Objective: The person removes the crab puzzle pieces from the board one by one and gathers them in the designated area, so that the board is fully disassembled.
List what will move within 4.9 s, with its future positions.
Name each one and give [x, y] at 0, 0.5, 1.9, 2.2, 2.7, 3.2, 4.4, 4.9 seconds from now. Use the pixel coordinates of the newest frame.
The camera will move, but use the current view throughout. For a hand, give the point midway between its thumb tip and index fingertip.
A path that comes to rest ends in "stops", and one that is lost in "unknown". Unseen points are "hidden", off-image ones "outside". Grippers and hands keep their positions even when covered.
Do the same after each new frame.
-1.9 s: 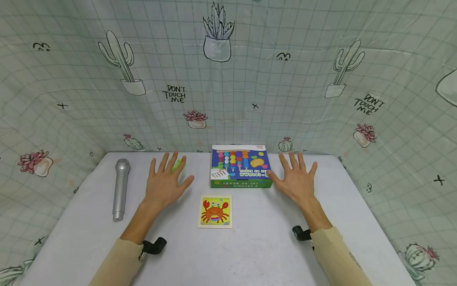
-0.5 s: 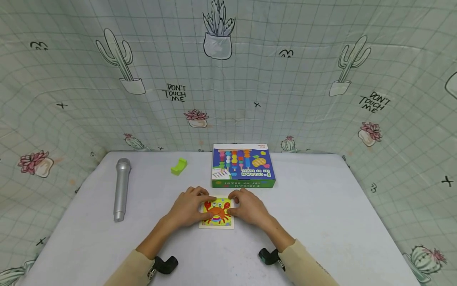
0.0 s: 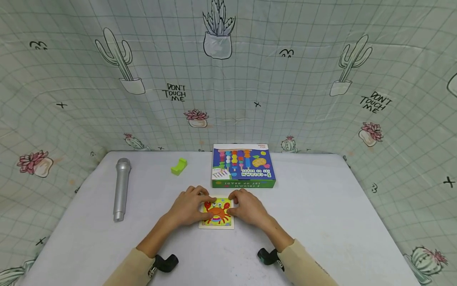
puzzle piece with red right claw: [226, 205] [226, 205] [226, 205] [227, 205] [226, 204] [250, 202] [273, 202] [273, 202]
right hand: [230, 205] [230, 204] [230, 204] [230, 202] [231, 199] [254, 196] [275, 197] [259, 198]

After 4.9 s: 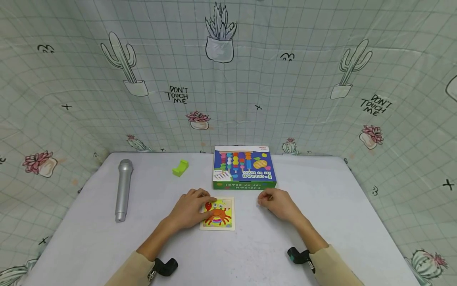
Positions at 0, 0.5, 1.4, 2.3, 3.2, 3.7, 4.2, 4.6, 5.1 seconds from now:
yellow puzzle piece with crab eyes: [219, 204] [219, 204] [219, 204] [218, 204] [258, 200] stops
right hand: [260, 200] [229, 205] [226, 203] [227, 203] [265, 199] stops

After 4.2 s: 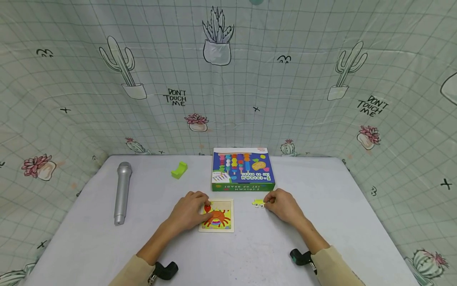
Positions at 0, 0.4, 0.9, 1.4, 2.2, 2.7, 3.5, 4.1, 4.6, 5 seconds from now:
puzzle piece with red left claw: [207, 207] [207, 207] [207, 207] [207, 207] [207, 207] [207, 206] [206, 206] [226, 206] [246, 204] [247, 204]
right hand: [266, 203] [267, 204] [267, 203] [235, 206] [214, 210] [214, 206] [211, 201] [230, 200] [249, 200] [250, 199]

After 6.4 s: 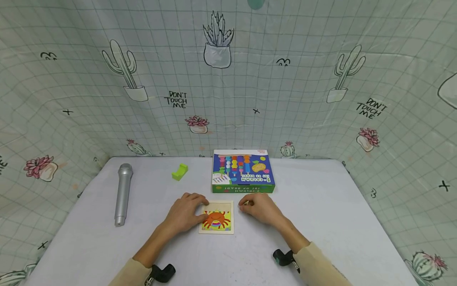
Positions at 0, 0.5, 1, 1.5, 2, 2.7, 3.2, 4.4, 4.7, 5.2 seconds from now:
yellow puzzle piece with crab legs: [226, 217] [226, 217] [226, 217] [226, 217] [226, 216] [226, 216] [262, 216] [273, 217] stops
left hand: [210, 209] [216, 213] [218, 215] [218, 216] [219, 215] [219, 215] [218, 215] stops
right hand: [242, 206] [231, 216] [230, 217] [230, 216] [230, 214] [233, 211] [266, 212] [277, 213] stops

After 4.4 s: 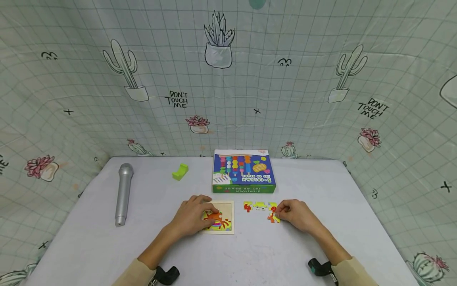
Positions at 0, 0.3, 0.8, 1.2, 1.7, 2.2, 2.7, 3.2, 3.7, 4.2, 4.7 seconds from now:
orange crab body puzzle piece: [217, 217] [217, 217] [217, 217] [217, 217] [217, 217] [217, 217] [217, 217] [216, 216] [216, 216] [216, 216] [234, 213]
right hand: [278, 213] [278, 213] [276, 212] [253, 210] [223, 211] [220, 212] [219, 211] [219, 210] [219, 211] [220, 210] [237, 205]

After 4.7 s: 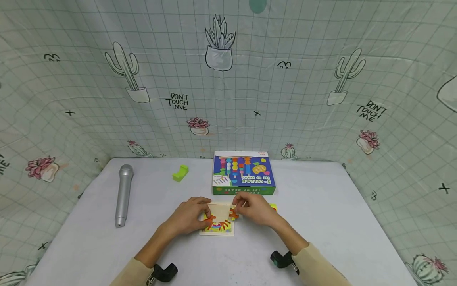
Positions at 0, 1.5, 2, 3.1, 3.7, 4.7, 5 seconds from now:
orange crab body puzzle piece: [233, 214] [261, 219] stops
right hand: [237, 206] [262, 211] [263, 210] [262, 211] [262, 212] [244, 209] [225, 214]

